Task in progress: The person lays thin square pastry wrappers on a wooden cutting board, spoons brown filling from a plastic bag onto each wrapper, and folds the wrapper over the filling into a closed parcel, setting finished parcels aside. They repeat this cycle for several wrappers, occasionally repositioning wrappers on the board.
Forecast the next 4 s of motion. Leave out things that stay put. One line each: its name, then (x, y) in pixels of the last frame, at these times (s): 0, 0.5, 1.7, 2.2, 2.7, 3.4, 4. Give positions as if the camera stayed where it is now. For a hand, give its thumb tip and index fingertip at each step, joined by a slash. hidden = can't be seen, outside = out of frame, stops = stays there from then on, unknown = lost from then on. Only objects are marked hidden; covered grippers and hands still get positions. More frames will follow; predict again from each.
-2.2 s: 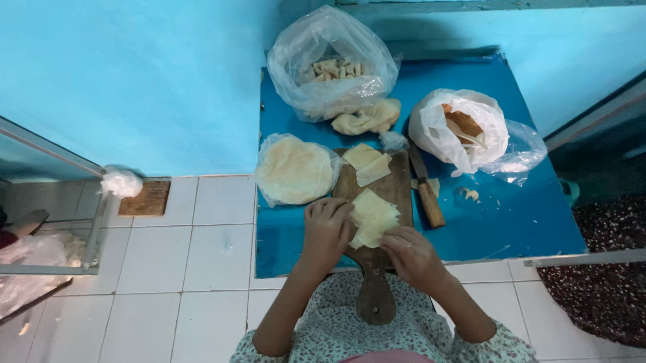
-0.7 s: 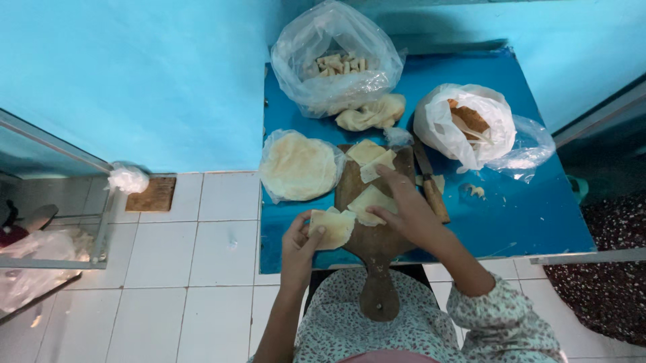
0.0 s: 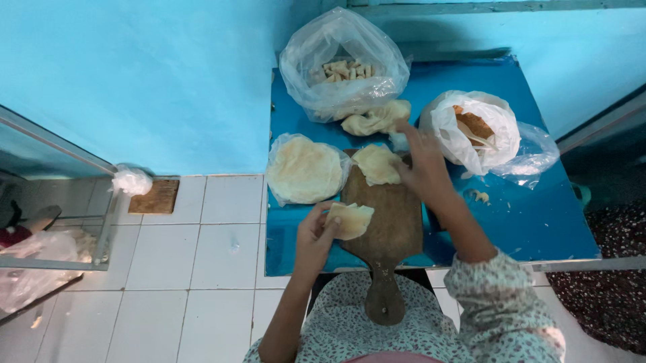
stack of square pastry wrappers: (376, 164) (376, 164) (376, 164) (376, 164) (376, 164) (376, 164) (368, 137)
thin square pastry wrapper: (350, 220) (382, 227) (413, 205) (418, 205) (404, 185) stops
left hand: (338, 219)/(340, 207) (367, 219)/(374, 213) (403, 213)/(403, 196) (396, 217)/(400, 205) (399, 214)/(387, 202) (381, 195)/(380, 170) (354, 172)/(363, 165)
right hand: (393, 164)/(398, 124) (398, 228)/(404, 199) (422, 217)/(426, 190) (425, 213)/(432, 181) (417, 207)/(423, 173) (409, 185)/(414, 149) (380, 140)/(383, 105)

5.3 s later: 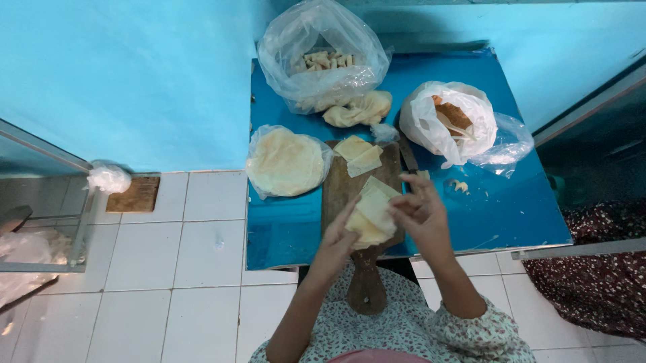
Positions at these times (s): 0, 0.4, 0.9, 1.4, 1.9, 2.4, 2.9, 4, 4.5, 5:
stack of square pastry wrappers: (366, 226) (317, 214) (352, 229) (379, 250) (352, 243) (403, 264) (404, 271) (367, 237) stops
thin square pastry wrapper: hidden hidden hidden (409, 230) (406, 240) (425, 252) stops
thin square pastry wrapper: hidden hidden hidden hidden hidden hidden hidden (421, 267) (428, 275) (432, 293)
left hand: (358, 234)/(359, 197) (306, 224)/(298, 189) (335, 238)/(327, 198) (360, 258)/(351, 210) (335, 253)/(318, 207) (374, 269)/(366, 220) (391, 279)/(373, 223) (397, 257)/(404, 234) (404, 273)/(399, 240) (398, 269)/(392, 251)
right hand: (392, 211)/(405, 177) (390, 227)/(384, 219) (383, 251)/(399, 228) (422, 233)/(442, 208) (407, 258)/(404, 251) (390, 284)/(406, 263) (392, 278)/(406, 263) (427, 266)/(452, 239) (430, 271)/(450, 244) (502, 233)/(494, 207)

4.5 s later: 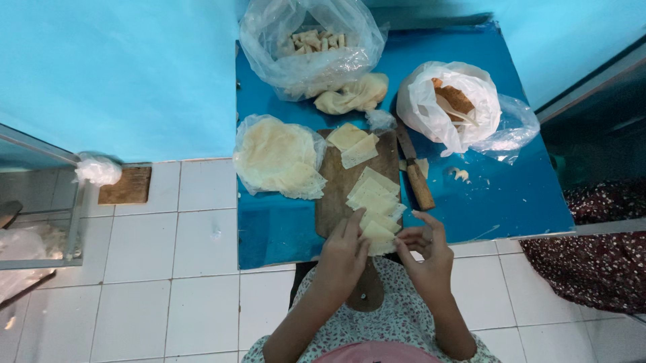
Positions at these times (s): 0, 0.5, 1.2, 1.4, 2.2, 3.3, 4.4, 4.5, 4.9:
thin square pastry wrapper: (378, 237) (383, 252) stops
left hand: (367, 242)/(362, 209) (361, 238)/(353, 219) (361, 266)/(361, 244) (363, 268)/(363, 245) (369, 267)/(370, 247) (375, 265)/(375, 244) (373, 241)/(371, 219) (371, 242)/(370, 220) (366, 240)/(365, 219)
right hand: (397, 242)/(416, 213) (472, 202)/(463, 175) (399, 250)/(375, 231) (389, 251)/(367, 233) (406, 244)/(380, 232) (404, 234)/(379, 222) (395, 219)/(377, 204) (398, 221)/(379, 204) (481, 214)/(466, 183)

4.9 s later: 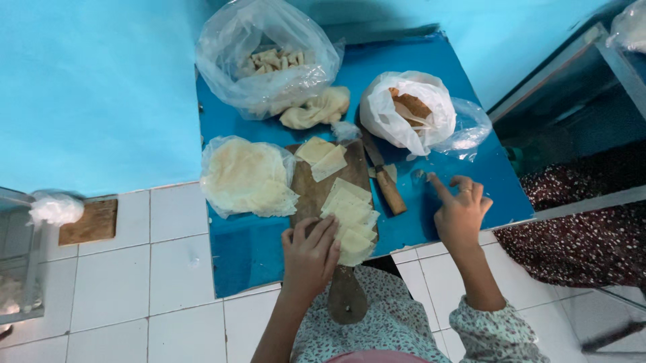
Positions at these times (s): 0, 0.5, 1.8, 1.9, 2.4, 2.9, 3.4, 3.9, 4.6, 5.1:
left hand: (338, 243)/(335, 222) (338, 242)/(336, 221) (340, 227)/(332, 201) (338, 223)/(332, 201) (332, 224)/(328, 204) (330, 221)/(328, 201) (333, 219)/(329, 198) (333, 219)/(330, 198) stops
right hand: (449, 205)/(431, 176) (402, 213)/(378, 197) (370, 206)/(339, 186) (368, 201)/(340, 185) (375, 195)/(352, 181) (437, 201)/(423, 179) (359, 209)/(338, 186) (379, 194)/(362, 174) (419, 194)/(397, 174) (359, 188)/(342, 169)

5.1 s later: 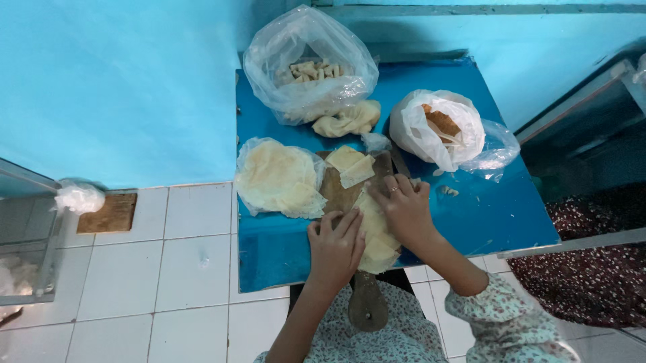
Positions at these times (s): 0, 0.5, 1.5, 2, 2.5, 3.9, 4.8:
white plastic spoon: (439, 131) (439, 131) (439, 131) (439, 131) (442, 120) (446, 118) (449, 120)
left hand: (362, 234)/(360, 214) (363, 234)/(360, 214) (362, 235)/(359, 215) (352, 234)/(349, 219) (356, 263)/(344, 250) (352, 247)/(341, 248) (358, 254)/(345, 242)
right hand: (384, 206)/(369, 185) (388, 203)/(364, 187) (401, 206)/(377, 193) (453, 145)/(468, 131) (444, 121)/(456, 98) (442, 123)/(469, 87) (463, 124)/(502, 95)

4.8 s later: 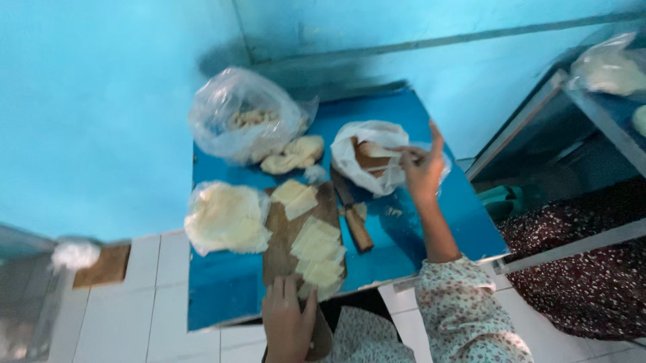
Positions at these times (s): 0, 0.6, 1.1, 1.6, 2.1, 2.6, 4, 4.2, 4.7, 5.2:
white plastic spoon: (383, 152) (357, 264) (348, 276) (331, 288) (335, 292) (415, 184) (384, 159) stops
left hand: (314, 291)/(300, 281) (315, 298)/(306, 287) (311, 292)/(303, 292) (301, 299)/(295, 289) (306, 299)/(298, 287) (309, 297)/(299, 284) (322, 310)/(319, 295) stops
right hand: (405, 153)/(433, 124) (387, 256)/(402, 221) (377, 272)/(393, 237) (364, 288)/(372, 267) (376, 305)/(373, 298) (453, 201)/(481, 198) (346, 298)/(372, 277) (340, 304)/(342, 296) (349, 313)/(344, 297) (345, 300)/(352, 275)

